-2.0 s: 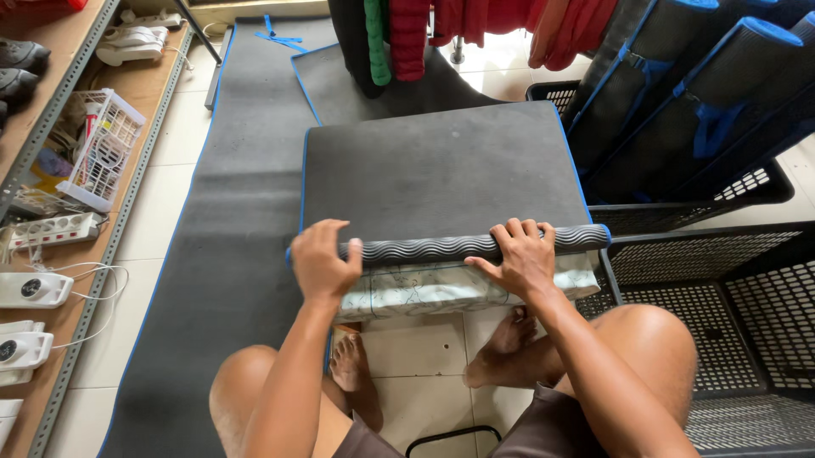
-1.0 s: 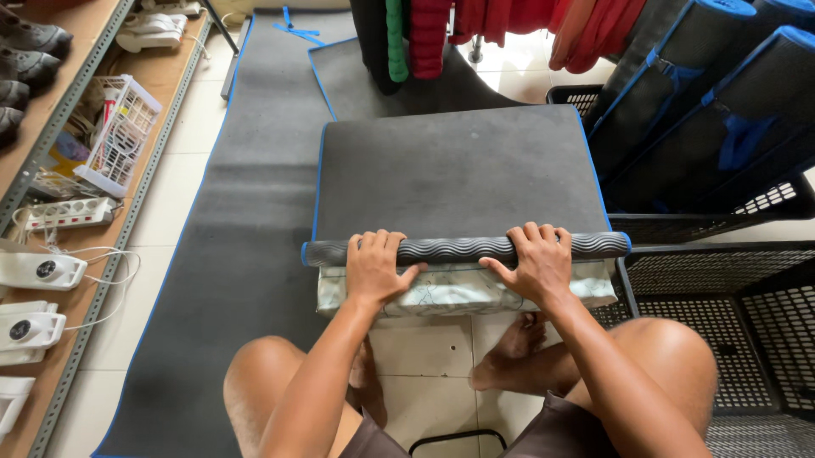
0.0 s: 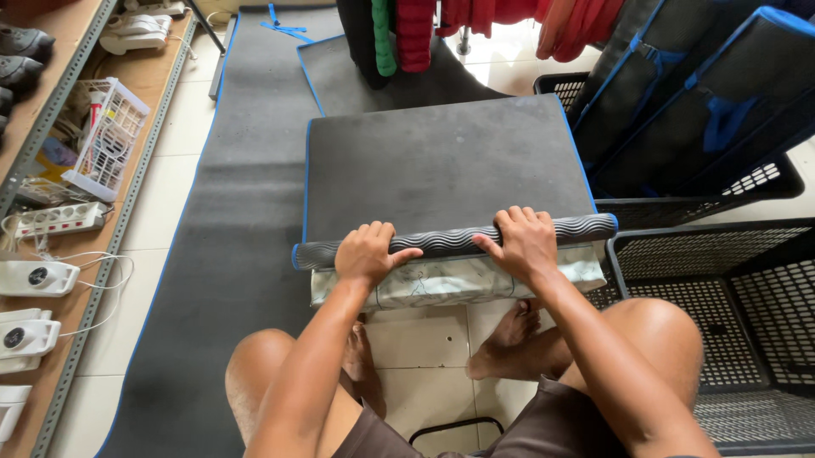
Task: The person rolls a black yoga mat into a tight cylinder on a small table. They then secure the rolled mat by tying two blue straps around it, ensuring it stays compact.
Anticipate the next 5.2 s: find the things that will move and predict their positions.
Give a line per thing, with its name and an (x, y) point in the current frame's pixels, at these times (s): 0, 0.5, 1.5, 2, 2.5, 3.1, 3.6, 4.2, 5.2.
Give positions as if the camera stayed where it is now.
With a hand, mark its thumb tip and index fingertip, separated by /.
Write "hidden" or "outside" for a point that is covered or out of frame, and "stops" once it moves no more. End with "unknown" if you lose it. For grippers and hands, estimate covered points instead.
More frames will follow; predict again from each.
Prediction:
left hand: (420, 257)/(386, 241) (427, 257)/(396, 238) (428, 257)/(396, 240) (425, 245)/(393, 243) (433, 244)/(398, 236) (436, 249)/(411, 223) (440, 235)/(417, 236) (454, 234)/(422, 233) (457, 248)/(419, 236)
right hand: (473, 240)/(500, 229) (468, 256)/(497, 231) (469, 249)/(499, 231) (470, 245)/(493, 222) (466, 241)/(492, 221) (455, 235)/(491, 229) (467, 259)/(496, 228) (490, 234)/(523, 223) (490, 233)/(524, 224)

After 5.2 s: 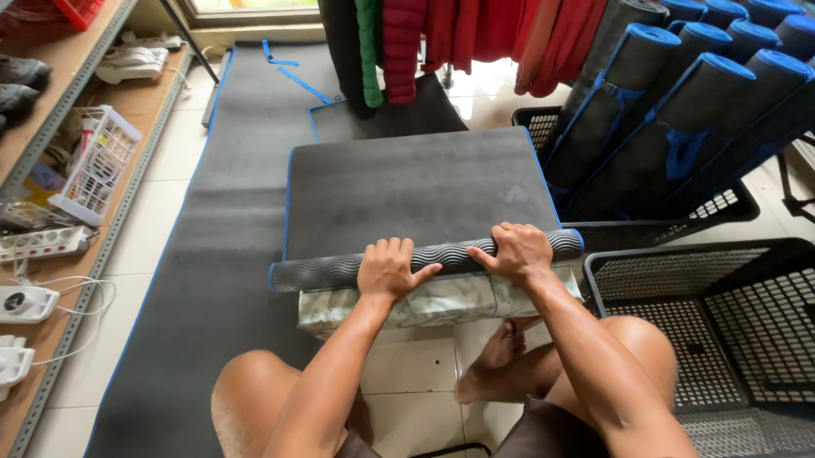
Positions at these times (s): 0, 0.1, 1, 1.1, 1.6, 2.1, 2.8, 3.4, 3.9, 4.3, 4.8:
left hand: (439, 268)/(403, 257) (439, 264)/(404, 258) (372, 272)/(331, 263) (372, 271)/(332, 263) (342, 254)/(334, 255) (295, 248)/(280, 246) (288, 250)/(277, 250) (309, 254)/(292, 249) (313, 249)/(300, 248) (394, 266)/(386, 240) (415, 279)/(390, 254)
right hand: (470, 253)/(502, 245) (468, 259)/(498, 244) (492, 264)/(521, 238) (489, 263)/(513, 229) (482, 267)/(510, 239) (513, 237)/(511, 227) (549, 236)/(571, 220) (552, 238)/(564, 225) (473, 282)/(481, 236) (445, 266)/(467, 239) (440, 279)/(464, 244)

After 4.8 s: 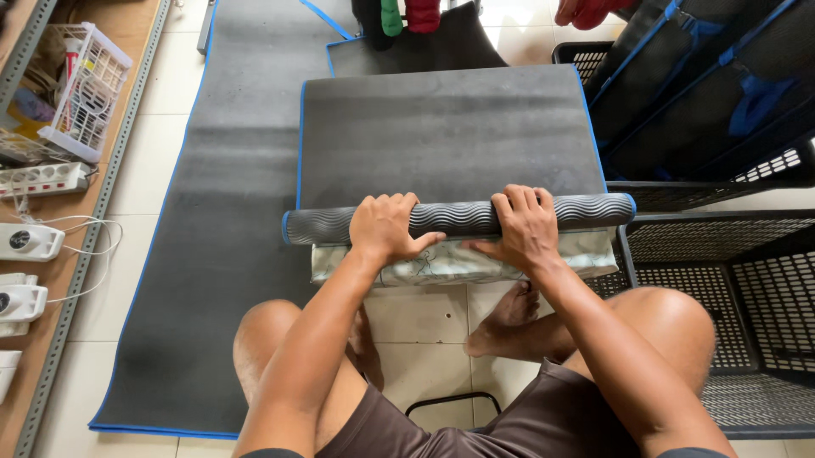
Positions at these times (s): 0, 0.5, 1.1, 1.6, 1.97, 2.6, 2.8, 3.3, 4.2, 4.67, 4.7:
left hand: (439, 241)/(411, 211) (442, 245)/(404, 213) (441, 242)/(406, 206) (437, 232)/(418, 198) (432, 233)/(390, 207) (399, 215)/(359, 208) (392, 209)/(353, 213) (409, 218)/(381, 203) (444, 241)/(412, 204) stops
right hand: (465, 241)/(497, 204) (462, 236)/(494, 215) (459, 213)/(498, 209) (450, 225)/(479, 196) (459, 222)/(479, 199) (457, 227)/(496, 209) (461, 231)/(484, 190) (471, 226)/(502, 204) (498, 227)/(537, 208) (484, 231)/(517, 195) (485, 230)/(518, 195)

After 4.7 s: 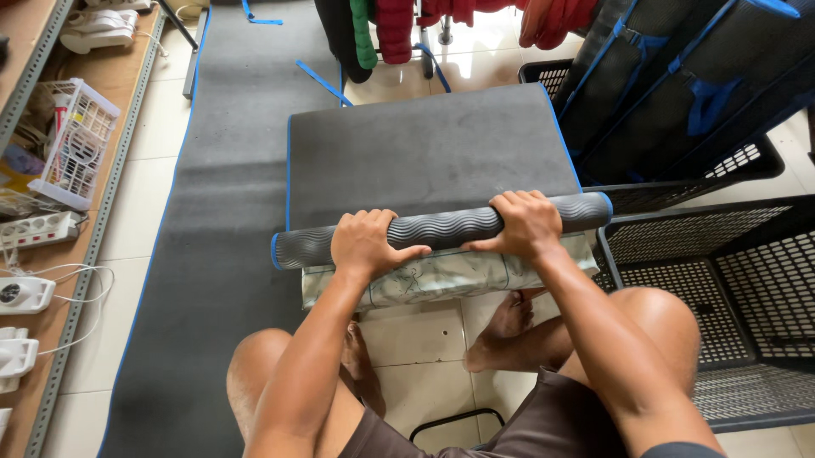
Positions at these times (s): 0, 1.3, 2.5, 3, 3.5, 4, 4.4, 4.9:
left hand: (426, 255)/(392, 225) (432, 256)/(396, 227) (429, 267)/(395, 222) (412, 264)/(368, 232) (314, 218)/(305, 222) (287, 221)/(269, 224) stops
right hand: (466, 244)/(493, 208) (467, 250)/(489, 206) (506, 255)/(526, 224) (491, 263)/(504, 204) (486, 248)/(504, 214) (480, 239)/(502, 213) (566, 195)/(566, 193) (575, 193)/(588, 184)

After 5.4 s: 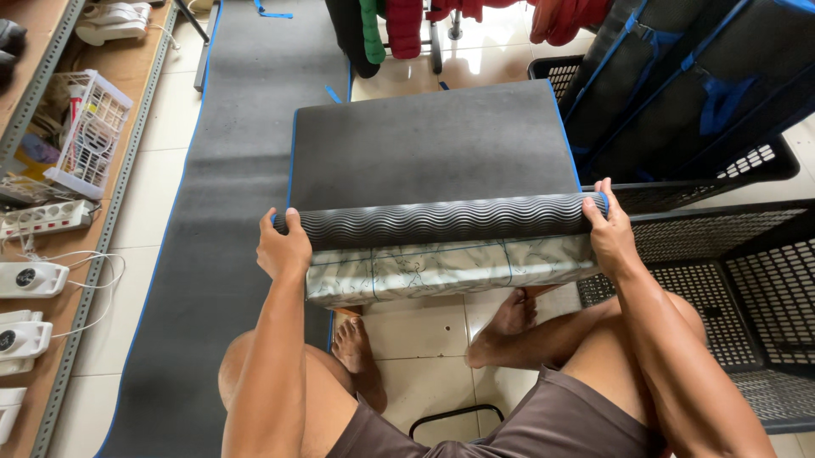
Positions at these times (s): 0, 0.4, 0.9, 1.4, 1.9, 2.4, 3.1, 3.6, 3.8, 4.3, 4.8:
left hand: (289, 210)/(271, 212) (291, 212)/(272, 215) (290, 212)/(272, 215) (381, 222)/(362, 194) (411, 238)/(385, 202) (425, 251)/(400, 214) (431, 252)/(402, 218) (384, 257)/(349, 221) (382, 256)/(346, 221) (390, 259)/(362, 211) (389, 261)/(361, 223)
right hand: (588, 198)/(607, 180) (581, 201)/(593, 172) (476, 240)/(507, 200) (445, 237)/(471, 196) (455, 244)/(463, 187) (455, 239)/(468, 200) (457, 254)/(460, 195) (453, 250)/(462, 203) (489, 243)/(501, 193) (496, 244)/(514, 209) (493, 249)/(515, 201)

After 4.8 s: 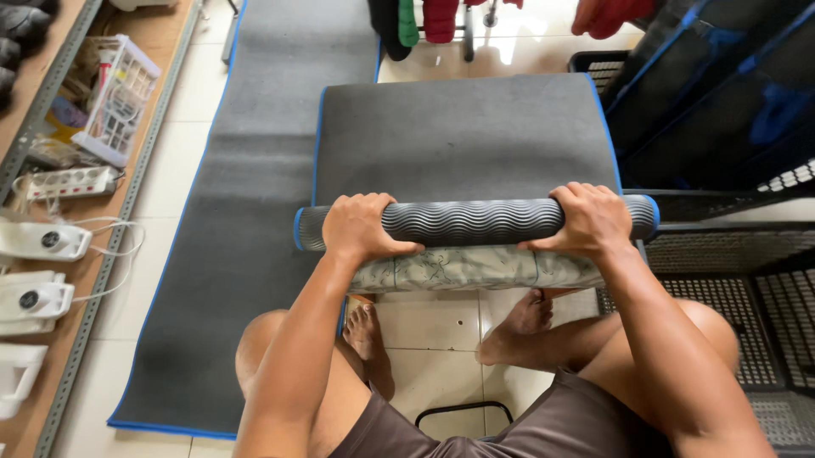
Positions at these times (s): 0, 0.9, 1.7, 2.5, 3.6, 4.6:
black yoga mat with blue trim: (466, 164) (464, 156) (463, 157) (463, 147) (464, 167) (460, 172)
left hand: (418, 251)/(392, 210) (440, 251)/(414, 206) (447, 253)/(420, 208) (452, 249)/(427, 200) (453, 267)/(436, 217) (462, 260)/(453, 210)
right hand: (526, 247)/(553, 199) (521, 250)/(537, 207) (493, 249)/(517, 202) (492, 245)/(509, 195) (489, 268)/(506, 214) (521, 208)/(528, 191)

